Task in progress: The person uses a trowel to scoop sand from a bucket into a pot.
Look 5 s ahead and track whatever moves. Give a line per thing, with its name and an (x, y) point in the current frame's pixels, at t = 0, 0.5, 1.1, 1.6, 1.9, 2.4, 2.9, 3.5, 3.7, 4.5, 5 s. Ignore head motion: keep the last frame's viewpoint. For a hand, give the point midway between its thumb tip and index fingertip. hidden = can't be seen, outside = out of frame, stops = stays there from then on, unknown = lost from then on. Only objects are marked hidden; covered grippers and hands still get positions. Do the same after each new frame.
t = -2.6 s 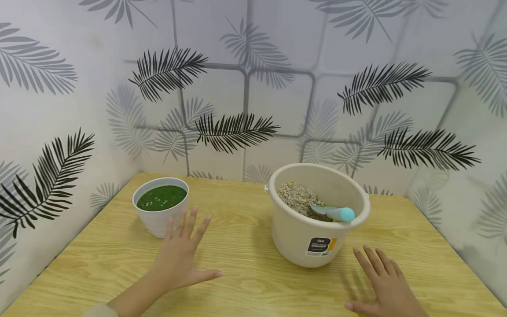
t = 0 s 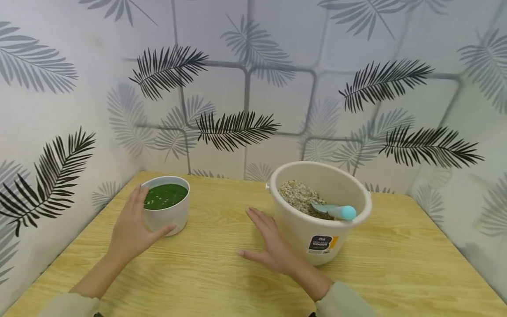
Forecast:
left hand: (170, 201) (159, 195) (155, 195) (156, 196) stops
right hand: (244, 222) (231, 209) (217, 203) (209, 202) (206, 203) unknown

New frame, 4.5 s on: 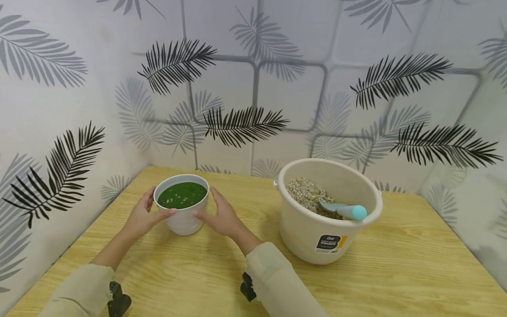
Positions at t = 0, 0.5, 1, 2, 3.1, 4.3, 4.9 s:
right hand: (208, 195) (205, 192) (206, 192) (212, 195) (221, 196) (230, 198) (235, 199)

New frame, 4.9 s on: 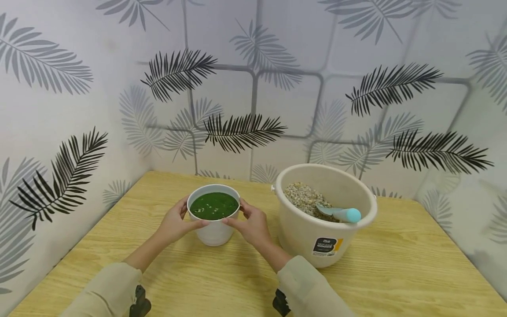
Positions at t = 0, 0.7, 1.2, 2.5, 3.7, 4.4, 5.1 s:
left hand: (206, 204) (212, 205) (215, 207) (221, 214) (217, 200) (234, 189) (257, 187)
right hand: (234, 203) (239, 205) (243, 207) (251, 215) (257, 217) (281, 200) (316, 196)

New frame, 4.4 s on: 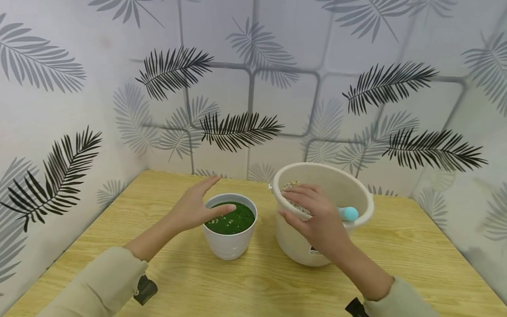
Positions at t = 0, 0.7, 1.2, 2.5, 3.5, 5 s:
light blue trowel: (344, 213) (344, 213) (325, 207) (327, 204) (323, 210) (317, 204)
left hand: (231, 188) (254, 186) (276, 184) (285, 187) stops
right hand: (278, 199) (313, 195) (318, 198) (340, 198) (342, 204) (331, 202)

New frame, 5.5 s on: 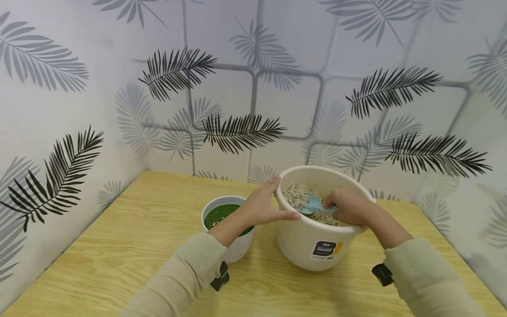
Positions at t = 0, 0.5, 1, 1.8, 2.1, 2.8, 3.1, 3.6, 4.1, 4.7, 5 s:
light blue trowel: (319, 207) (317, 205) (319, 198) (318, 200) (318, 198) (322, 197) (326, 196) (330, 198) stops
right hand: (331, 209) (331, 208) (327, 204) (325, 205) (325, 204) (330, 203) (334, 202) (339, 204) stops

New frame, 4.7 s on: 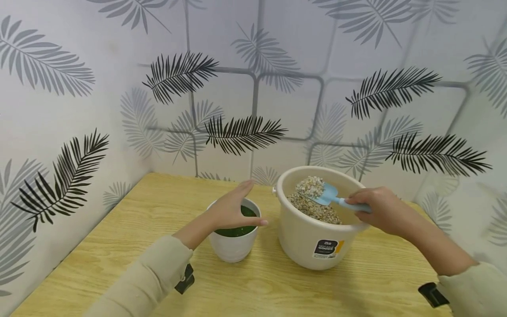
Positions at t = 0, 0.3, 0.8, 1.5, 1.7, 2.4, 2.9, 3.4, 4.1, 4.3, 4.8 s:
light blue trowel: (334, 197) (332, 197) (331, 198) (328, 196) (327, 196) (321, 195) (312, 195) (301, 195) (285, 198) (281, 200) (271, 203)
left hand: (261, 196) (252, 201) (239, 204) unknown
right hand: (342, 204) (341, 205) (341, 205) (339, 203) (338, 203) (332, 202) (324, 200) (314, 201) (300, 203) (295, 204) (287, 207)

